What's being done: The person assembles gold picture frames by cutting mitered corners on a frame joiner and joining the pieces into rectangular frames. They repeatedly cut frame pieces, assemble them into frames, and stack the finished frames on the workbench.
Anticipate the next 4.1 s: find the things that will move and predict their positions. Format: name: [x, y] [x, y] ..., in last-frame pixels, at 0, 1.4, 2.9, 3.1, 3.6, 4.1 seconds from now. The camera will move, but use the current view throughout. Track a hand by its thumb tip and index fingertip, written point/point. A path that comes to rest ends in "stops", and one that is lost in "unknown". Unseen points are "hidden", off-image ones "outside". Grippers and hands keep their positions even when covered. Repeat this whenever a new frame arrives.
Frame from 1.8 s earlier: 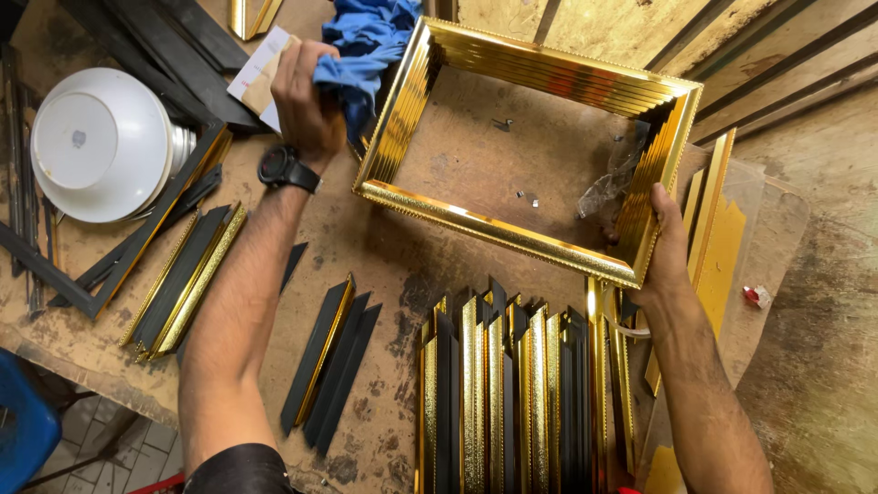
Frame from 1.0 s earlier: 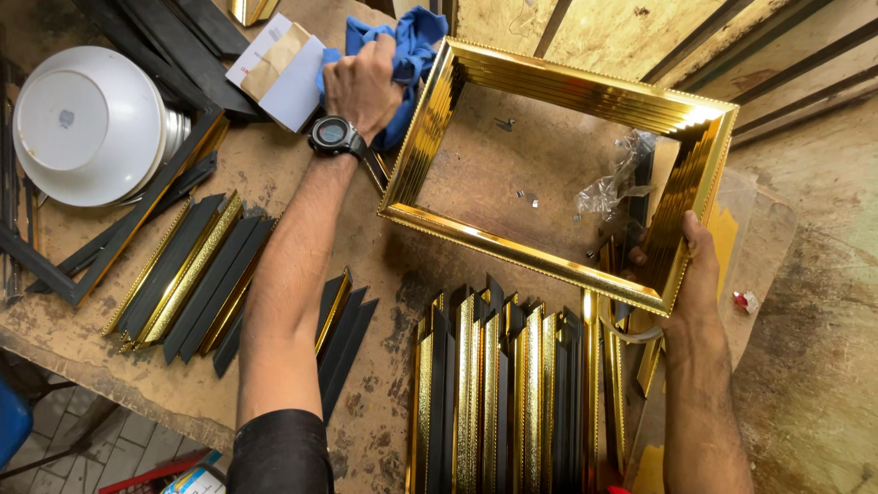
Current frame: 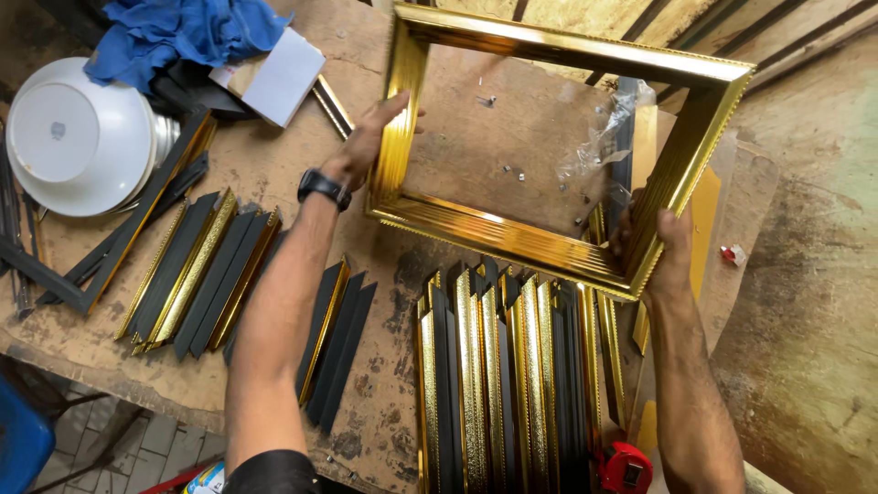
stack of gold picture frames: [551, 148] [508, 133] [521, 81] [504, 77] [437, 79] [396, 123]
thin black and gold molding strip: [332, 107] [332, 107] [344, 75] [327, 49] hidden hidden
left hand: [404, 104]/[407, 105] [352, 151]/[348, 191] [352, 139]/[349, 110] [314, 118]/[307, 105] [314, 112]/[314, 123] [318, 204]/[312, 185]
right hand: [670, 216]/[643, 198] [650, 203]/[638, 202] [648, 132]/[627, 139] [618, 127]/[616, 145] [535, 142]/[543, 131] [530, 218]/[537, 181]

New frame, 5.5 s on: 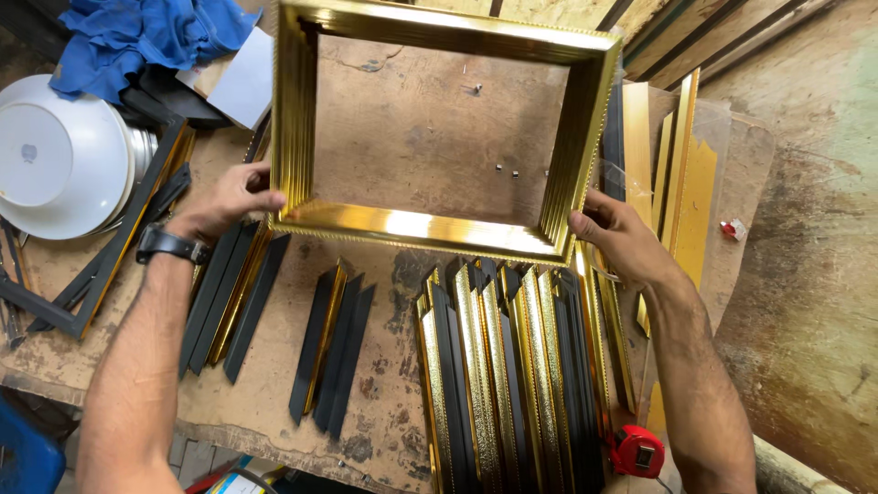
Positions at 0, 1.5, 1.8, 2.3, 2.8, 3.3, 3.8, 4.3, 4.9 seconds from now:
stack of gold picture frames: [439, 130] [534, 238] [534, 238] [534, 238] hidden hidden hidden hidden hidden
short gold molding strip: [311, 343] [311, 343] [375, 408] outside outside outside outside outside outside
long gold molding strip: hidden hidden hidden [570, 410] [689, 453] outside outside outside outside
left hand: [283, 194]/[278, 169] [315, 221]/[319, 220] [379, 349]/[363, 341] outside outside outside outside outside outside
right hand: [572, 218]/[565, 197] [841, 359]/[822, 331] [793, 475]/[770, 457] [553, 405]/[596, 370] [629, 401]/[628, 390] outside outside outside outside

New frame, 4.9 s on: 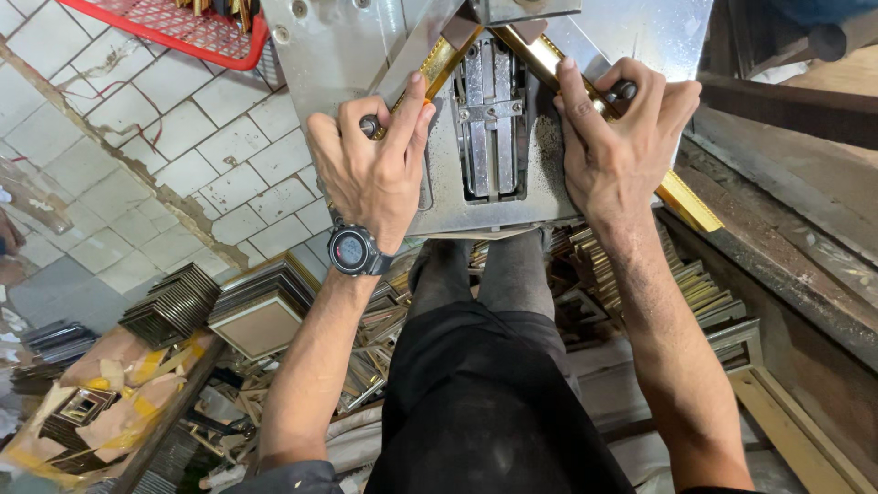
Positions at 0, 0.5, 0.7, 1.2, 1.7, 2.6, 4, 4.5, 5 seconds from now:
short gold molding strip: [442, 62] [449, 70] [450, 70] [443, 109] [445, 80] [524, 341] hidden [461, 156] [461, 156]
long gold molding strip: [606, 121] [605, 110] [604, 109] [604, 143] [609, 113] [579, 182] stops
short gold molding strip: hidden hidden hidden hidden hidden hidden [435, 375] [459, 171] [459, 137]
long gold molding strip: hidden hidden hidden hidden hidden outside [639, 210] [623, 243] [631, 156]
left hand: [428, 111]/[420, 78] [439, 119]/[426, 88] [433, 113]/[424, 85] [430, 148]/[425, 119] [430, 138]/[427, 112] outside [380, 311]/[367, 295] [445, 155]/[433, 131] [449, 145]/[441, 111]
right hand: [581, 99]/[567, 65] [561, 100]/[561, 75] [564, 105]/[566, 73] [573, 129]/[560, 98] [577, 132]/[559, 94] outside [601, 195]/[588, 162] [573, 222]/[569, 192] [584, 121]/[587, 97]

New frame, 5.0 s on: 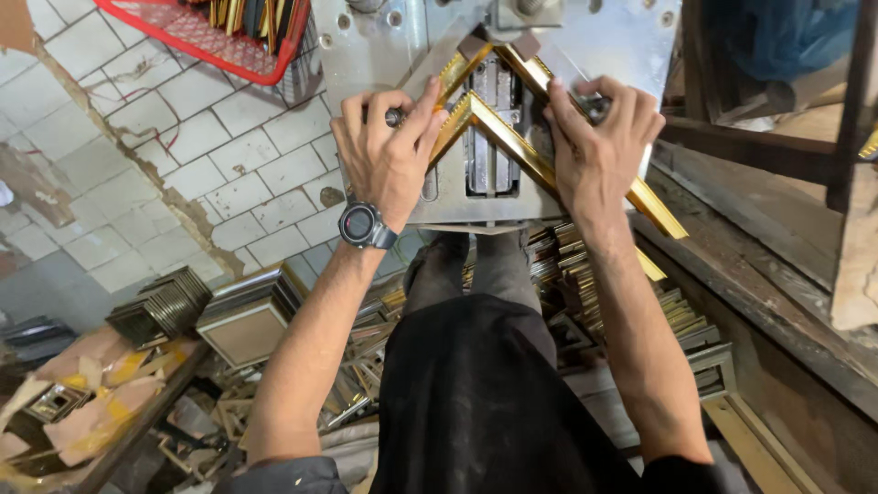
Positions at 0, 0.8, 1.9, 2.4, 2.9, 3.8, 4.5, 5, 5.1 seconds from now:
short gold molding strip: [450, 130] [450, 130] [450, 130] [450, 130] [441, 117] [360, 325] [381, 298] [389, 315] [382, 322]
long gold molding strip: [542, 167] [542, 167] [542, 167] [542, 167] [533, 167] [397, 142] [383, 155] stops
short gold molding strip: [453, 75] [456, 43] [456, 87] [447, 97] [468, 85] [555, 138] [547, 75] [548, 93] [544, 101]
long gold molding strip: [590, 137] [603, 136] [591, 141] [587, 160] [591, 157] [540, 300] [527, 268] [525, 284] [522, 288]
left hand: [441, 114]/[437, 79] [439, 104]/[439, 67] [442, 114]/[440, 90] [442, 133]/[444, 107] [474, 148]/[475, 113] [358, 213]/[368, 182] [441, 112]/[436, 80] [443, 120]/[435, 87] [447, 121]/[428, 79]
right hand: [553, 107]/[556, 86] [568, 109]/[560, 80] [549, 108]/[555, 83] [546, 130]/[549, 107] [547, 120]/[557, 94] [578, 166]/[575, 137] [568, 123]/[561, 90] [568, 126]/[559, 95] [560, 128]/[556, 97]

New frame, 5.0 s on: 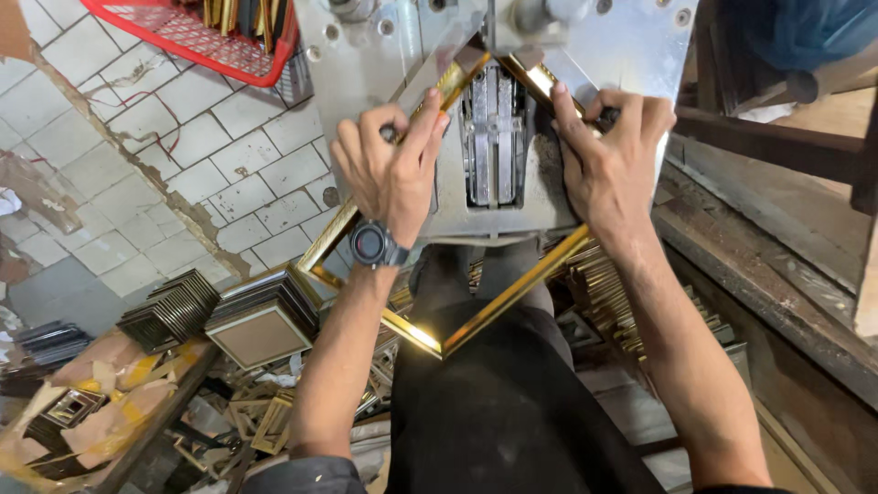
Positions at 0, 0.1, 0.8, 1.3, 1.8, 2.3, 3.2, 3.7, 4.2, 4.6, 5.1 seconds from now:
short gold molding strip: [391, 320] [383, 336] [371, 315] [375, 337] [306, 312] [569, 228] [550, 91] [558, 78] [553, 88] [549, 102] [546, 93]
long gold molding strip: [387, 165] [386, 169] [383, 165] [390, 173] [398, 174] [525, 318] [530, 282] [538, 272] [535, 281] [534, 286] [527, 284]
short gold molding strip: [546, 93] [542, 94] [537, 95] [537, 100] [542, 203] [373, 327] [389, 316] [396, 284] [390, 325] [388, 329] [390, 317]
long gold molding strip: [528, 285] [525, 290] [517, 278] [520, 285] [447, 333] [381, 232] [401, 161] [401, 141] [405, 158] [400, 174] [397, 171]
left hand: [442, 123]/[432, 90] [445, 124]/[425, 83] [443, 118]/[438, 91] [447, 136]/[437, 107] [359, 335]/[365, 329] [471, 174]/[462, 154] [456, 121]/[450, 88] [451, 107]/[447, 77] [457, 115]/[449, 88] [453, 131]/[450, 107] [456, 127]/[456, 113]
right hand: [568, 126]/[558, 96] [560, 128]/[555, 97] [559, 131]/[546, 95] [555, 139]/[551, 107] [497, 201]/[491, 165] [479, 331]/[479, 330] [572, 125]/[569, 95] [583, 123]/[567, 92] [567, 120]/[571, 98] [557, 134]/[566, 118] [559, 135]/[564, 119]

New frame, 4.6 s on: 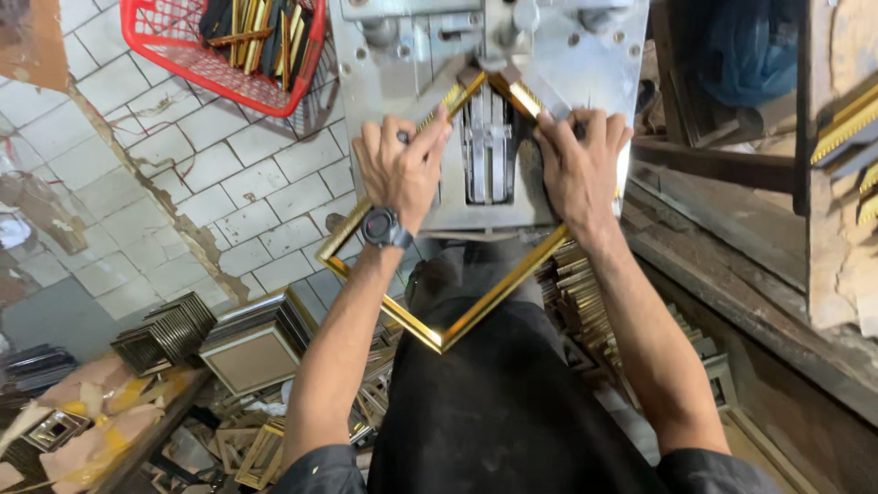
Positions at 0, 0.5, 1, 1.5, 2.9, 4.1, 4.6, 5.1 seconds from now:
short gold molding strip: [528, 104] [527, 102] [606, 167] [771, 259] hidden hidden hidden hidden
long gold molding strip: [521, 274] [514, 270] [539, 315] [543, 321] hidden hidden hidden hidden
short gold molding strip: [388, 306] [390, 296] [438, 322] [405, 274] hidden hidden hidden hidden
long gold molding strip: [401, 167] [398, 166] [486, 163] [603, 152] hidden hidden hidden hidden
short gold molding strip: hidden hidden hidden outside outside [773, 71] [635, 131] [455, 70]
long gold molding strip: hidden hidden hidden hidden hidden outside outside [589, 137]
left hand: [447, 131]/[445, 109] [450, 128]/[449, 116] [454, 209]/[423, 179] [430, 229]/[399, 199] [546, 190]/[547, 172] [702, 126]/[709, 74] [587, 185]/[595, 150] [434, 122]/[426, 102]
right hand: [537, 135]/[544, 121] [539, 136]/[543, 123] [600, 196]/[622, 171] [590, 297]/[561, 276] outside outside outside [598, 173]/[605, 142]

